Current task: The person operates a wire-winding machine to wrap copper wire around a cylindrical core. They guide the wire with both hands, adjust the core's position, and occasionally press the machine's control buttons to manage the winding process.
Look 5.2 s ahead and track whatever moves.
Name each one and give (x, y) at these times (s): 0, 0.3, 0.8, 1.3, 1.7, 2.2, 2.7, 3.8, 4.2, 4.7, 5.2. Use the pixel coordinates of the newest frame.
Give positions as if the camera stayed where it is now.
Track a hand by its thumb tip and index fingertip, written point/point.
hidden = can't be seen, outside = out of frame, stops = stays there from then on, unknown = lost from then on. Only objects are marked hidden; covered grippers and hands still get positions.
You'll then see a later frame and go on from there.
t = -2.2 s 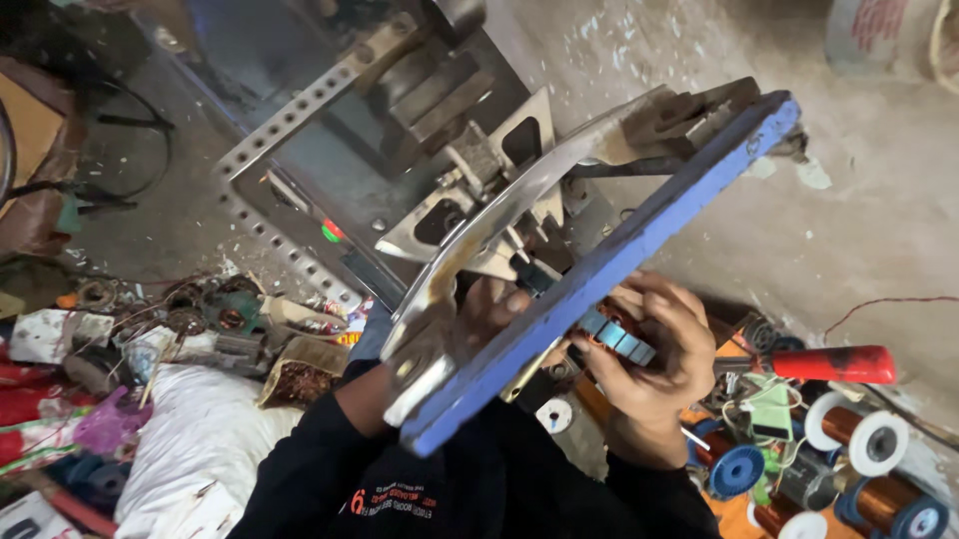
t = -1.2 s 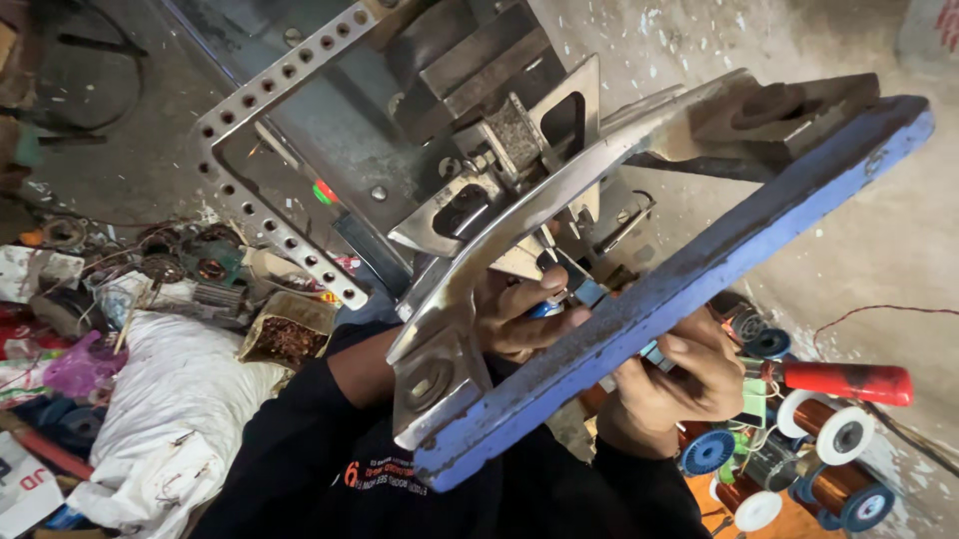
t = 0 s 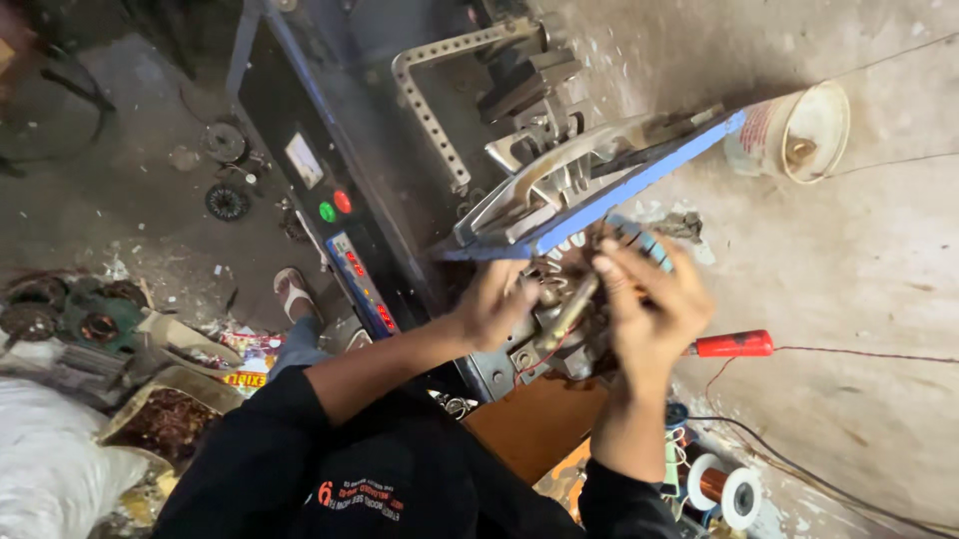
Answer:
slotted stator core with shaft and copper windings: (599, 273) (605, 271) (588, 257) (588, 248) (585, 251) (579, 268) (580, 272) (588, 246) (585, 249) (584, 241) (584, 231)
left hand: (536, 274)/(536, 221) (540, 239)/(567, 219) (530, 213)/(555, 208) (531, 212)/(555, 203) (534, 231)/(560, 215) (334, 253)/(315, 229) (323, 245)/(312, 227) (553, 208)/(573, 185) (551, 216)/(572, 195) (553, 202)/(563, 171) (558, 196)/(567, 160)
right hand: (597, 256)/(616, 240) (604, 249)/(618, 224) (573, 240)/(588, 220) (560, 235)/(568, 204) (567, 237)/(580, 215) (566, 237)/(577, 217) (566, 242)/(577, 219) (559, 246)/(573, 219) (561, 243)/(573, 216) (561, 244)/(577, 211) (568, 237)/(574, 204)

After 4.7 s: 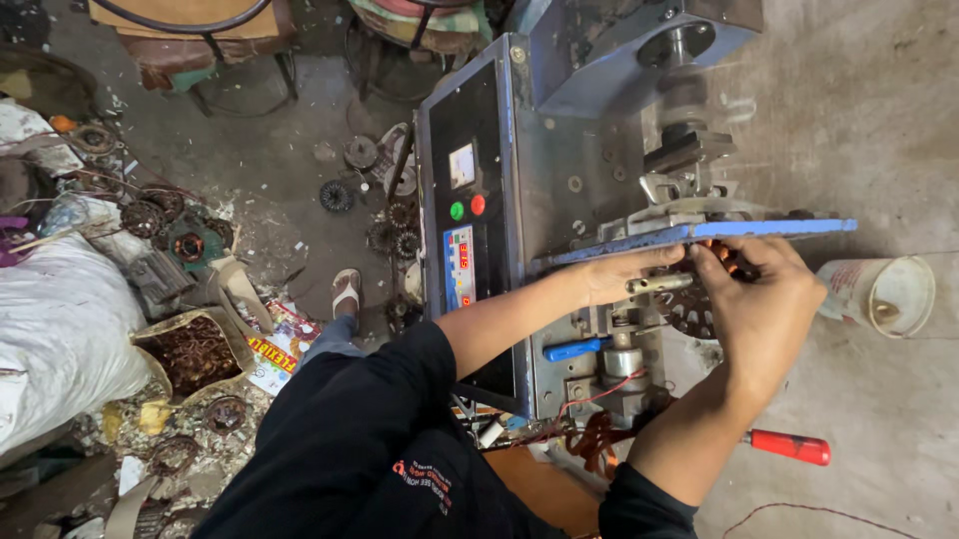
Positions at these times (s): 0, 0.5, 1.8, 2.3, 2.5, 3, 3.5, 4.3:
left hand: (672, 254)/(685, 240) (679, 251)/(693, 232) (678, 267)/(693, 257) (668, 266)/(686, 263) (670, 260)/(686, 250) (672, 263)/(687, 257) (679, 262)/(696, 254) (679, 262)/(698, 257)

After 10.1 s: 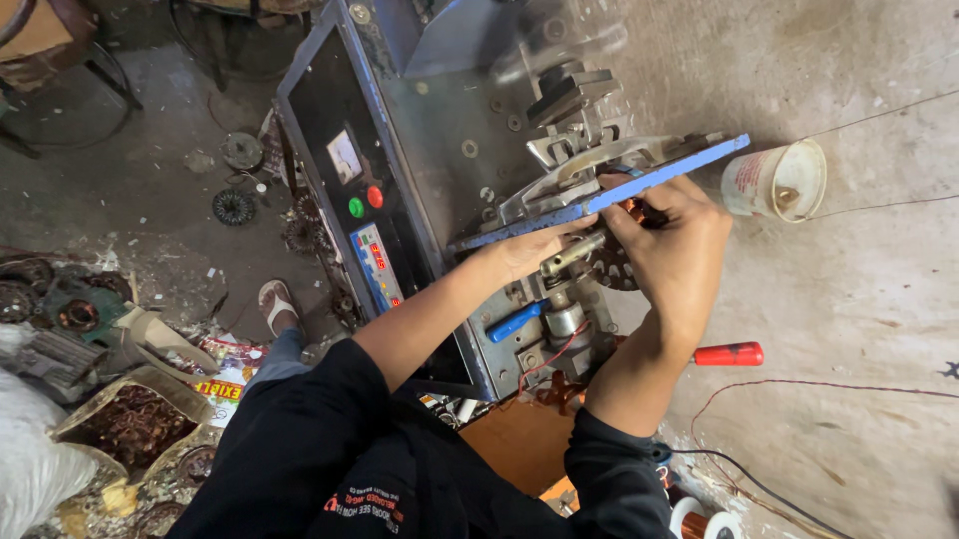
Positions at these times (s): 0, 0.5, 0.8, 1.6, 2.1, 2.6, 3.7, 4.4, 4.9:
slotted stator core with shaft and copper windings: (614, 235) (616, 236) (619, 235) (629, 238) (627, 239) (629, 233) (607, 249) (599, 256) (626, 283)
left hand: (586, 220)/(591, 195) (582, 219)/(591, 197) (587, 222)/(596, 204) (583, 30)/(608, 7) (653, 12)/(612, 44) (484, 106)/(493, 139) (576, 270)/(583, 219) (574, 276)/(576, 233) (586, 303)/(595, 245)
right hand: (607, 207)/(615, 171) (609, 208)/(617, 171) (613, 212)/(618, 176) (615, 217)/(620, 181) (617, 217)/(627, 185) (611, 209)/(620, 180) (603, 234)/(633, 224) (592, 247)/(609, 231) (632, 281)/(649, 274)

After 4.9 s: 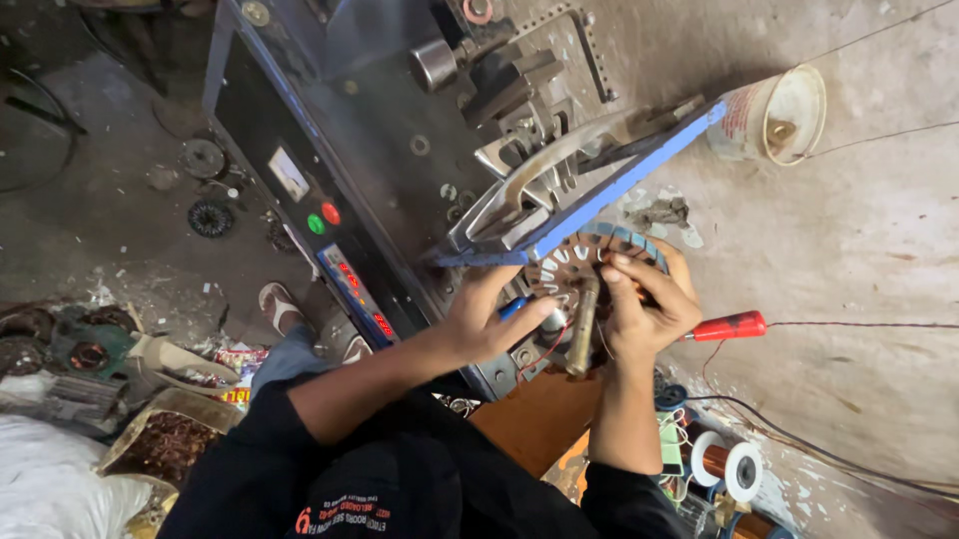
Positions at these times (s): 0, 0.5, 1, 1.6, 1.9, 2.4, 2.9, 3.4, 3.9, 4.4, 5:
slotted stator core with shaft and copper windings: (596, 275) (610, 271) (597, 259) (588, 251) (592, 247) (590, 262) (579, 254) (578, 253) (592, 234) (588, 233) (584, 226)
left hand: (555, 309)/(555, 244) (565, 245)/(597, 230) (535, 216)/(554, 204) (530, 211)/(549, 194) (530, 216)/(547, 195) (523, 278)/(545, 251) (349, 309)/(322, 268) (373, 310)/(365, 287) (535, 218)/(554, 190) (556, 203)/(571, 179) (547, 197)/(564, 179)
right hand: (605, 268)/(622, 258) (613, 258)/(627, 241) (594, 235)/(604, 217) (577, 224)/(582, 199) (575, 225)/(573, 195) (585, 227)/(591, 199) (575, 223)/(579, 197) (568, 226)/(575, 203) (562, 228)/(578, 200) (565, 225)/(574, 193) (563, 218)/(573, 195)

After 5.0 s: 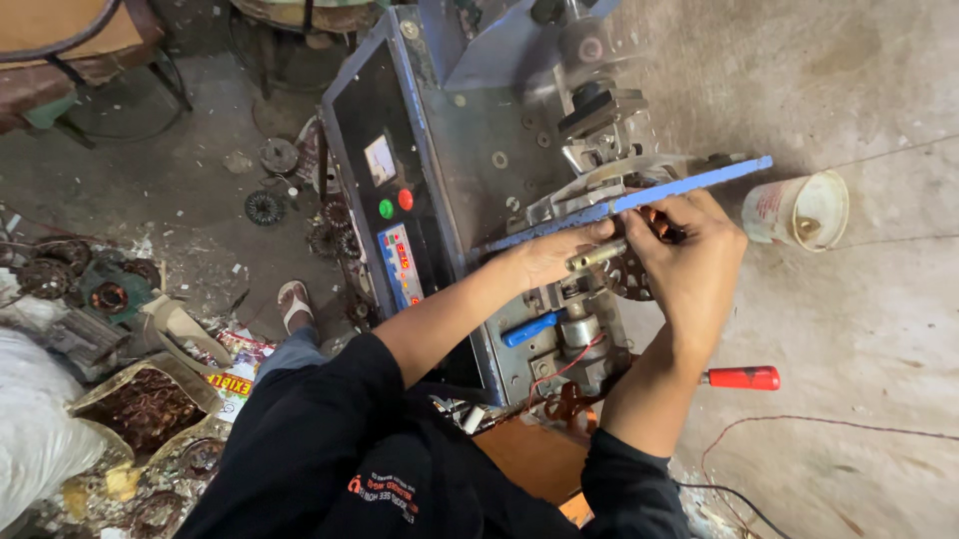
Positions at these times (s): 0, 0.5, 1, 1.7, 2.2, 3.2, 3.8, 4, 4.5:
left hand: (605, 227)/(620, 221) (612, 231)/(626, 214) (609, 226)/(619, 209) (618, 234)/(634, 224) (594, 239)/(624, 230) (606, 230)/(622, 220) (583, 242)/(616, 231) stops
right hand: (632, 215)/(647, 197) (632, 228)/(647, 206) (626, 226)/(642, 202) (626, 220)/(643, 203) (631, 215)/(643, 185) (640, 212)/(654, 190) (639, 209)/(648, 176) stops

